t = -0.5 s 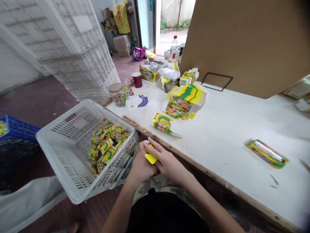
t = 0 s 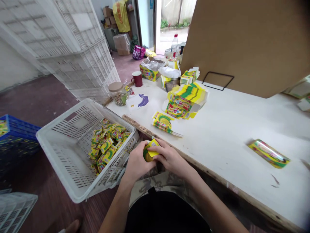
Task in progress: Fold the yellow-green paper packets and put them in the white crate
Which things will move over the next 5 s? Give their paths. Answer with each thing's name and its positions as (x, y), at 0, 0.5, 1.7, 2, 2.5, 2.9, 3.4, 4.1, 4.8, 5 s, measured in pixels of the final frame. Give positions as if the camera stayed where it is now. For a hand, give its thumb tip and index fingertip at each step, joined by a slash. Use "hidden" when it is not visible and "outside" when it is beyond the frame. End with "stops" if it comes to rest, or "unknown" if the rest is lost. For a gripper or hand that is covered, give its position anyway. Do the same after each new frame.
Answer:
yellow-green paper packet: (152, 150) (153, 152) (157, 146) (159, 148) (157, 148) (156, 149) (158, 148) (157, 147) hidden hidden
left hand: (155, 159)/(151, 144) (153, 160)/(151, 143) (155, 153)/(152, 142) (157, 155)/(154, 142) (156, 157)/(152, 141) (155, 156)/(150, 140) (155, 155)/(150, 140) (157, 153)/(149, 142) unknown
right hand: (154, 156)/(147, 148) (152, 161)/(146, 148) (160, 150)/(158, 135) (159, 147)/(159, 134) (161, 154)/(160, 133) (160, 154)/(159, 133) (161, 151)/(160, 133) (157, 150)/(157, 132) (161, 136)/(163, 123) (169, 127)/(171, 123)

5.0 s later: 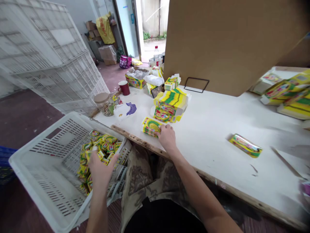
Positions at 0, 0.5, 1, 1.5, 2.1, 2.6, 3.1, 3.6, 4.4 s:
yellow-green paper packet: (153, 127) (126, 154) (135, 155) (141, 157) (143, 159) (141, 158) (129, 150) hidden hidden
yellow-green paper packet: hidden (150, 128) (150, 128) (150, 128) (150, 128) (150, 128) (150, 128) (149, 129) (137, 147)
left hand: (117, 153)/(97, 148) (119, 152)/(132, 141) (128, 152)/(131, 152) (147, 165)/(140, 150) (147, 163)/(138, 147) (143, 167)/(136, 151) (134, 156)/(121, 148) (140, 155)/(130, 146) (131, 155)/(119, 142)
right hand: (158, 132)/(159, 128) (137, 165)/(143, 163) (143, 155)/(146, 155) (147, 158)/(152, 137) (149, 157)/(139, 149) (149, 164)/(142, 155) (147, 147)/(150, 128) (158, 138)/(156, 136) (152, 150)/(149, 151)

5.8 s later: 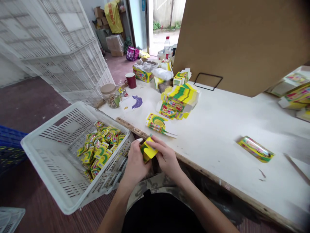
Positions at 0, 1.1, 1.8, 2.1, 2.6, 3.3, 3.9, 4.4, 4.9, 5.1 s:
yellow-green paper packet: (157, 122) (159, 121) (138, 146) (145, 140) (149, 152) (145, 151) (145, 151) (146, 151) (130, 142) (109, 134)
left hand: (149, 157)/(143, 141) (129, 148)/(118, 140) (135, 146)/(133, 142) (128, 148)/(115, 131) (152, 157)/(142, 141) (145, 159)/(140, 146) (148, 159)/(142, 145) (148, 159)/(142, 144) (135, 148)/(122, 137) (124, 145)/(107, 137)
right hand: (156, 150)/(146, 143) (164, 128)/(164, 125) (145, 153)/(146, 151) (159, 141)/(154, 143) (154, 145)/(145, 144) (153, 154)/(145, 149) (150, 157)/(144, 155) (150, 158)/(146, 141) (152, 135)/(153, 126) (162, 127)/(164, 124)

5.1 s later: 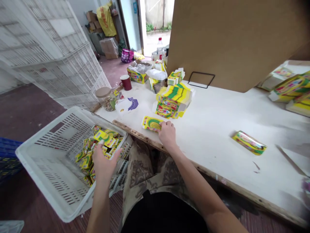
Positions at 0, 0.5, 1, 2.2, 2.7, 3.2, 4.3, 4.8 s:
yellow-green paper packet: (105, 138) (109, 142) stops
yellow-green paper packet: (153, 124) (155, 124) (135, 146) (142, 149) (141, 149) (138, 150) (146, 154) (144, 153)
left hand: (121, 147)/(104, 141) (142, 150)/(138, 143) (137, 146)/(140, 138) (138, 144)/(136, 141) (145, 162)/(138, 139) (144, 156)/(138, 144) (149, 163)/(147, 146) (143, 161)/(139, 148)
right hand: (159, 128)/(160, 124) (159, 129)/(161, 127) (145, 152)/(150, 147) (145, 150)/(147, 146) (144, 160)/(138, 156) (147, 157)/(139, 156) (146, 159)/(143, 141) (150, 159)/(144, 152)

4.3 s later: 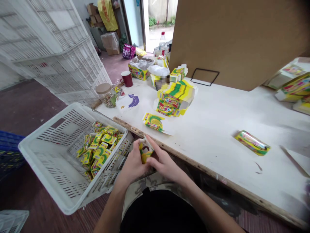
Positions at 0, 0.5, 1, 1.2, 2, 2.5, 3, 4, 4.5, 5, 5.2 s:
yellow-green paper packet: (145, 151) (144, 151) (143, 149) (137, 147) (101, 140) stops
yellow-green paper packet: (154, 121) (154, 121) (154, 121) (154, 121) (133, 141) (134, 142) (129, 151) (143, 149) (149, 157) (146, 150) (146, 152)
left hand: (148, 161)/(147, 144) (143, 159)/(139, 145) (146, 156)/(140, 143) (138, 153)/(130, 142) (139, 140)/(139, 134) (136, 136)/(138, 133) (114, 143)/(129, 143) (149, 157)/(143, 142) (151, 163)/(147, 145) (148, 158)/(143, 143) (150, 159)/(143, 141)
right hand: (145, 156)/(143, 138) (150, 156)/(144, 149) (149, 150)/(143, 140) (147, 145)/(150, 127) (142, 158)/(146, 151) (142, 152)/(144, 149) (137, 163)/(143, 159) (156, 149)/(157, 134) (151, 149)/(146, 138) (148, 158)/(142, 149) (147, 160)/(143, 156)

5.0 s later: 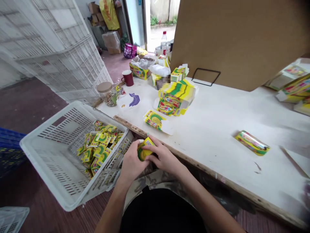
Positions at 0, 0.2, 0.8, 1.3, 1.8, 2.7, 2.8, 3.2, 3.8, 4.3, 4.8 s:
yellow-green paper packet: (154, 120) (154, 120) (155, 118) (154, 119) (128, 146) (140, 139) (138, 145) (144, 150) stops
left hand: (148, 157)/(143, 141) (150, 158)/(143, 140) (126, 142)/(106, 132) (141, 148)/(134, 139) (127, 144)/(134, 134) (138, 148)/(112, 127) (145, 158)/(131, 130) (150, 156)/(142, 139) (150, 158)/(142, 139) (147, 155)/(135, 139) (149, 155)/(138, 139)
right hand: (148, 156)/(142, 147) (147, 159)/(143, 154) (160, 127)/(163, 123) (160, 128)/(161, 123) (141, 158)/(144, 151) (154, 139)/(147, 140) (149, 147)/(141, 150) (152, 138)/(146, 130) (142, 155)/(136, 137) (145, 156)/(139, 156) (147, 155)/(140, 149)

